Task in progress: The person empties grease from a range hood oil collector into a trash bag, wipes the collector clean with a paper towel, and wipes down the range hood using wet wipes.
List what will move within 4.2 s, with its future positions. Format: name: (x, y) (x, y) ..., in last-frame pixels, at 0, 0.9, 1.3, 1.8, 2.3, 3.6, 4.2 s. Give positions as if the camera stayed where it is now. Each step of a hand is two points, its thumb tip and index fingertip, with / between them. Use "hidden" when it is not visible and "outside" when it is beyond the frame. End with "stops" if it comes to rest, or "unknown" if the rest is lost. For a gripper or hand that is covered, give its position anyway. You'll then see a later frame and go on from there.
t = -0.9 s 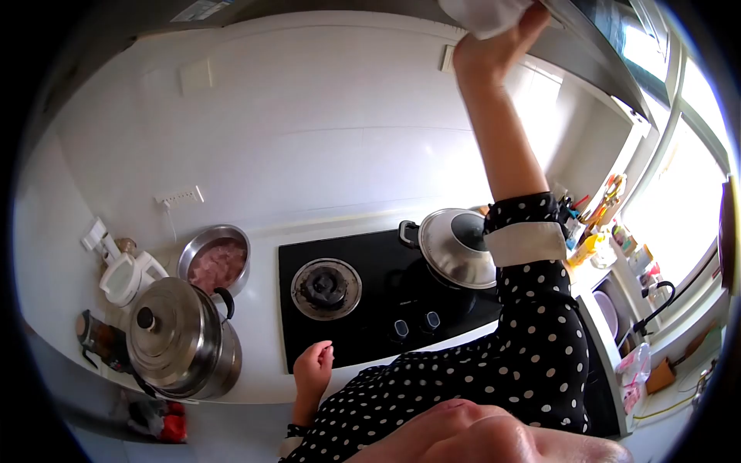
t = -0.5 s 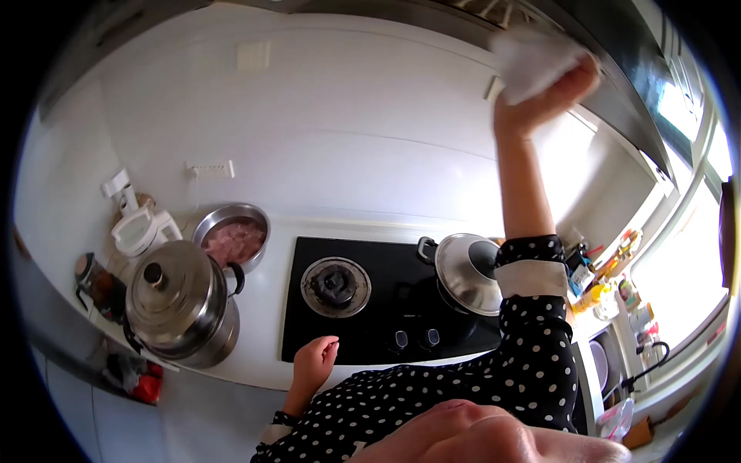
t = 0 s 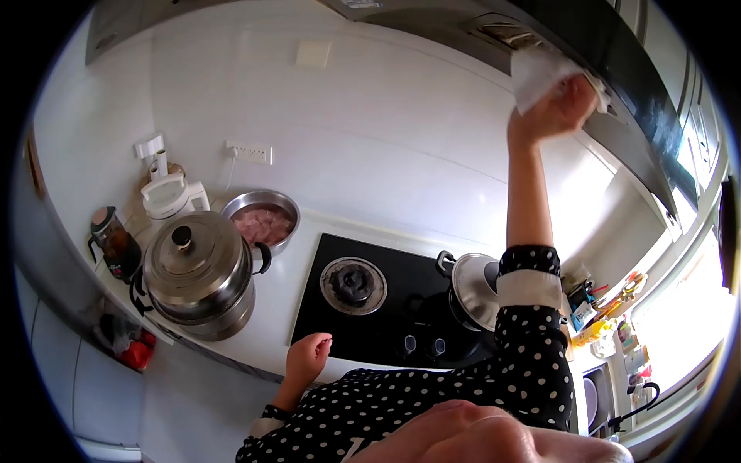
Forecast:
white wet wipe: (541, 74) (419, 7) (421, 8) (422, 60) (415, 214) (460, 311) (473, 308)
left hand: (331, 341)/(330, 337) (319, 340)/(318, 335) (319, 344)/(318, 339) (337, 326)/(337, 319) (405, 266)/(399, 249) (485, 283)/(480, 285) (458, 286)/(455, 285)
right hand: (544, 59)/(557, 62) outside outside (435, 66)/(429, 44) (420, 247)/(418, 236) (467, 312)/(465, 288) (502, 305)/(491, 302)

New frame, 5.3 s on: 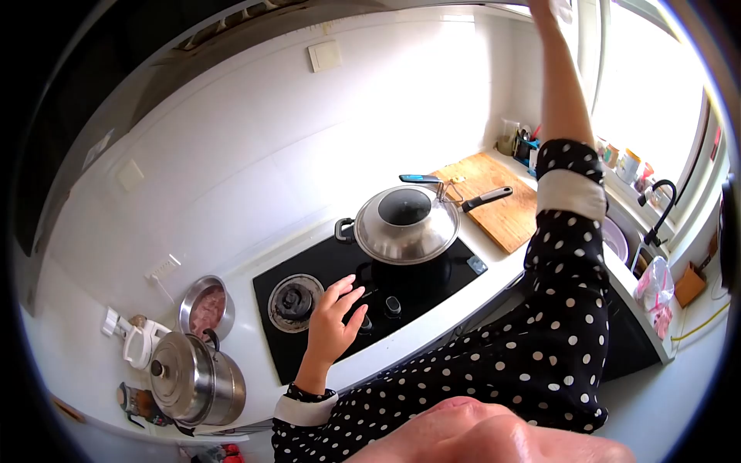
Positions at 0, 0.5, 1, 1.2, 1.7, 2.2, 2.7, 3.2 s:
white wet wipe: (563, 10) outside outside outside outside hidden hidden hidden
left hand: (366, 308)/(363, 291) (374, 308)/(371, 295) (307, 361)/(305, 351) (288, 367)/(286, 358) (296, 365)/(295, 358) (255, 392)/(254, 387) (254, 394)/(254, 389) (256, 398)/(256, 394)

